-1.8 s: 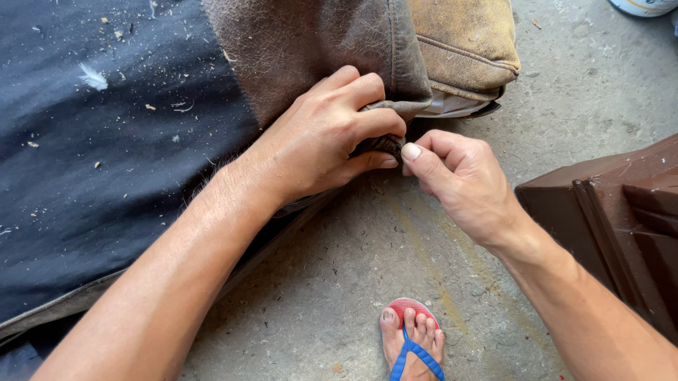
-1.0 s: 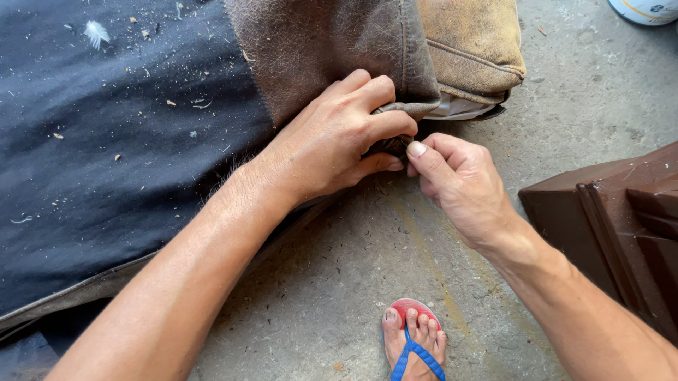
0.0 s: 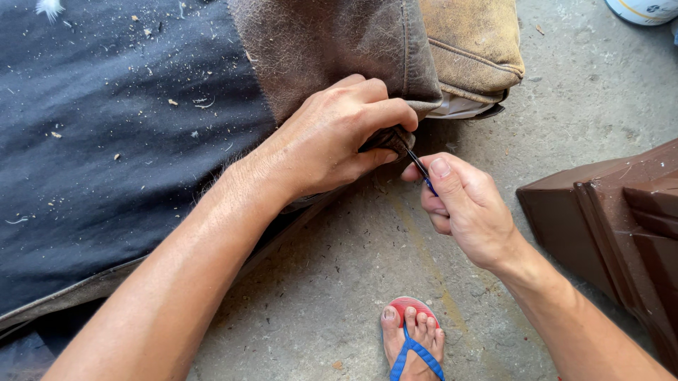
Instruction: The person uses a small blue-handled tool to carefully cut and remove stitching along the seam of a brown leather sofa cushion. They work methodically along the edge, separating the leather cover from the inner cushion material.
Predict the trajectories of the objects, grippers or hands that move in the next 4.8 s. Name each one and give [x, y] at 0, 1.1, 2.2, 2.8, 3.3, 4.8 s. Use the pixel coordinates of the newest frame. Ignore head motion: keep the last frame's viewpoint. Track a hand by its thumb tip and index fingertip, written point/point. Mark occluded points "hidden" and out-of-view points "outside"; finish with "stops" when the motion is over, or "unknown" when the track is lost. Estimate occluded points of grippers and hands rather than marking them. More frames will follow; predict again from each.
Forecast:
blue-handled thread snips: [422, 173] [414, 155] [426, 153] [431, 162] [429, 150] [410, 161]
brown leather cushion with black fabric panel: [182, 111] [179, 114] [177, 106] [168, 114] [179, 115] [170, 113]
left hand: [392, 162]/[405, 128] [395, 157]/[411, 122] [389, 161]/[408, 127] [400, 163]/[407, 115] [389, 147]/[405, 104] [401, 102]/[391, 105]
right hand: [439, 163]/[411, 181] [419, 155]/[414, 172] [416, 151]/[421, 130] [416, 158]/[422, 146] [413, 139]/[423, 134] [415, 162]/[423, 171]

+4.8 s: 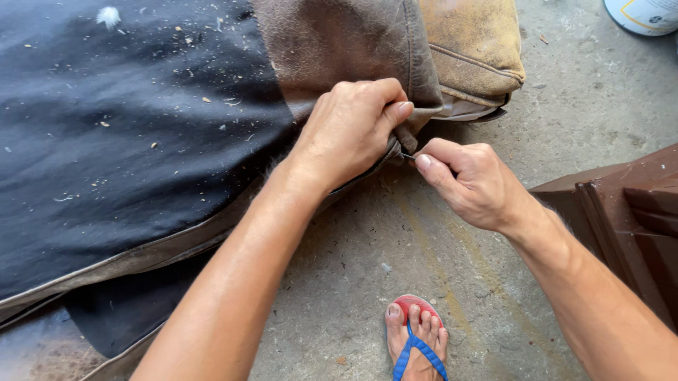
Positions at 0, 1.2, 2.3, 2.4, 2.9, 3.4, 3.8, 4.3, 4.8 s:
blue-handled thread snips: [416, 160] [427, 184] [414, 161] [413, 162] [412, 162] [413, 161] [412, 160] [419, 159] [426, 161]
left hand: [408, 103]/[398, 105] [375, 193]/[412, 138] [396, 171]/[400, 144] [396, 171]/[400, 144] [396, 171]/[400, 144] [395, 173]/[401, 145] [390, 169]/[407, 139] [389, 168]/[410, 135] [387, 170]/[416, 92]
right hand: [421, 160]/[429, 169] [436, 166]/[414, 188] [419, 157]/[415, 168] [418, 159]/[416, 169] [417, 162]/[417, 173] [415, 163]/[416, 172] [416, 160]/[416, 169] [412, 157]/[411, 165] [409, 155]/[417, 133]

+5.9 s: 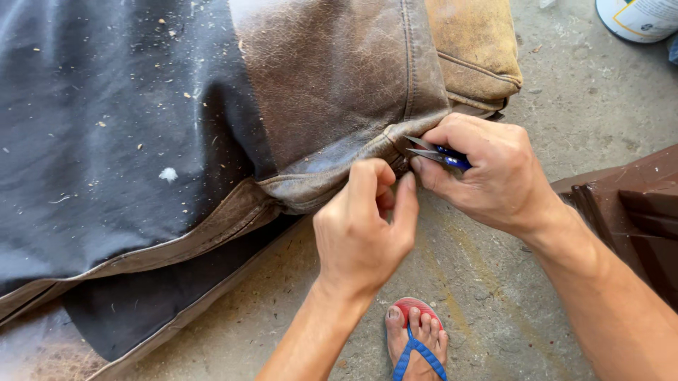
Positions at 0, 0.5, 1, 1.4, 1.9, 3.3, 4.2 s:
blue-handled thread snips: [442, 155] [426, 155] [417, 154] [425, 157] [432, 159] [446, 161] [447, 159]
brown leather cushion with black fabric panel: [185, 111] [189, 107] [184, 107] [117, 116] [99, 121] [119, 114] [120, 113]
left hand: [408, 177]/[386, 182] [391, 155]/[377, 149] [393, 161]/[383, 161] [405, 191]/[401, 172] [407, 168]/[391, 167] [416, 162]/[394, 146] [416, 163]/[395, 148]
right hand: [419, 162]/[431, 146] [411, 160]/[417, 141] [402, 158]/[415, 140] [416, 155]/[425, 133] [418, 158]/[429, 139] [425, 157]/[432, 143] [427, 156]/[433, 144]

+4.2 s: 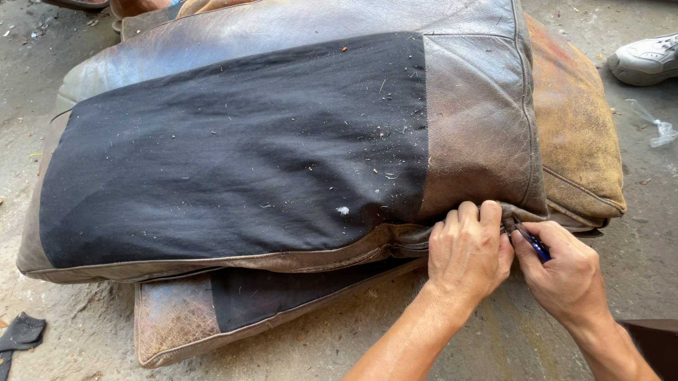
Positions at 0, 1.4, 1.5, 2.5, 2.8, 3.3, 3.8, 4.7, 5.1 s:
blue-handled thread snips: [533, 242] [531, 241] [531, 239] [531, 239] [533, 241] [532, 241] [535, 234] [527, 220] [515, 231]
brown leather cushion with black fabric panel: [295, 146] [293, 146] [293, 145] [293, 145] [295, 145] [294, 144] [313, 141] [323, 148] [294, 151]
left hand: [504, 238]/[490, 220] [502, 238]/[488, 221] [503, 238]/[488, 221] [504, 239]/[490, 217] [503, 238]/[491, 218] [503, 239]/[490, 216] [496, 240]/[487, 222] [480, 247]/[477, 229] [361, 222]/[353, 194]
right hand: [514, 235]/[522, 226] [513, 234]/[520, 227] [514, 234]/[521, 226] [514, 234]/[522, 226] [515, 234]/[523, 226] [514, 233]/[521, 226] [515, 234]/[528, 221] [501, 223]/[513, 218] [504, 230]/[511, 214]

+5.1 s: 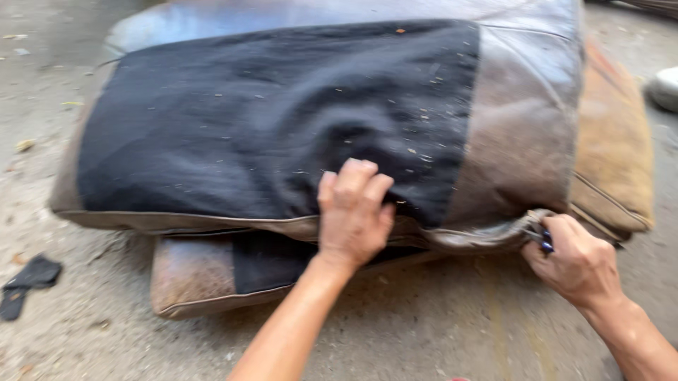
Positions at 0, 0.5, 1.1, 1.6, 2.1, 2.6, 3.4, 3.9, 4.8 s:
blue-handled thread snips: [542, 237] [513, 220] [516, 202] [540, 251] [509, 239] [506, 240] [509, 233] [504, 228] [541, 236]
brown leather cushion with black fabric panel: [328, 127] [300, 109] [307, 130] [345, 139] [345, 146] stops
left hand: [388, 206]/[385, 177] [356, 146]/[354, 105] [483, 231]/[505, 201] [492, 231]/[510, 199] [492, 233]/[507, 203] [493, 230]/[507, 199] [500, 234]/[514, 201] [498, 231]/[515, 200] [495, 233]/[523, 181]
right hand: [531, 234]/[541, 219] [499, 214]/[509, 211] [492, 212]/[495, 196] [531, 236]/[513, 237] [520, 237]/[501, 255] [517, 237]/[494, 250] [517, 234]/[508, 245] [511, 232]/[499, 246] [518, 223]/[528, 218]

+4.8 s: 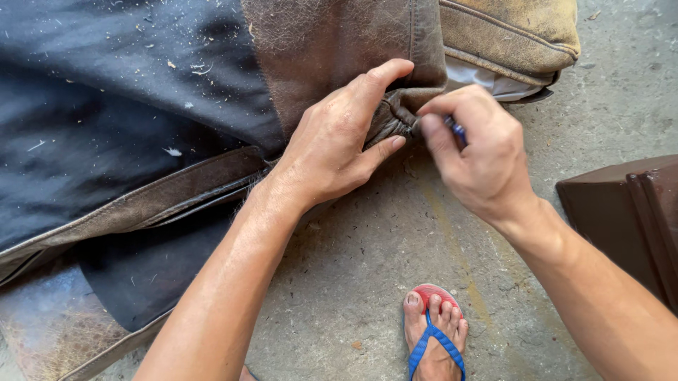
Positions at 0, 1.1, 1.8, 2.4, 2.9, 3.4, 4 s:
blue-handled thread snips: [451, 127] [428, 127] [431, 199] [378, 308] [319, 263] [174, 240] [259, 269]
brown leather cushion with black fabric panel: [201, 97] [197, 99] [200, 111] [193, 117] stops
left hand: [399, 143]/[403, 61] [398, 135]/[389, 42] [382, 156]/[393, 97] [391, 260]/[376, 241] [302, 332]/[262, 235] [159, 254]/[174, 230] [262, 287]/[258, 275]
right hand: [423, 120]/[431, 109] [409, 132]/[413, 113] [409, 178]/[409, 172] [376, 294]/[367, 298] [293, 294]/[254, 269] [306, 277]/[267, 239] [301, 314]/[300, 287]

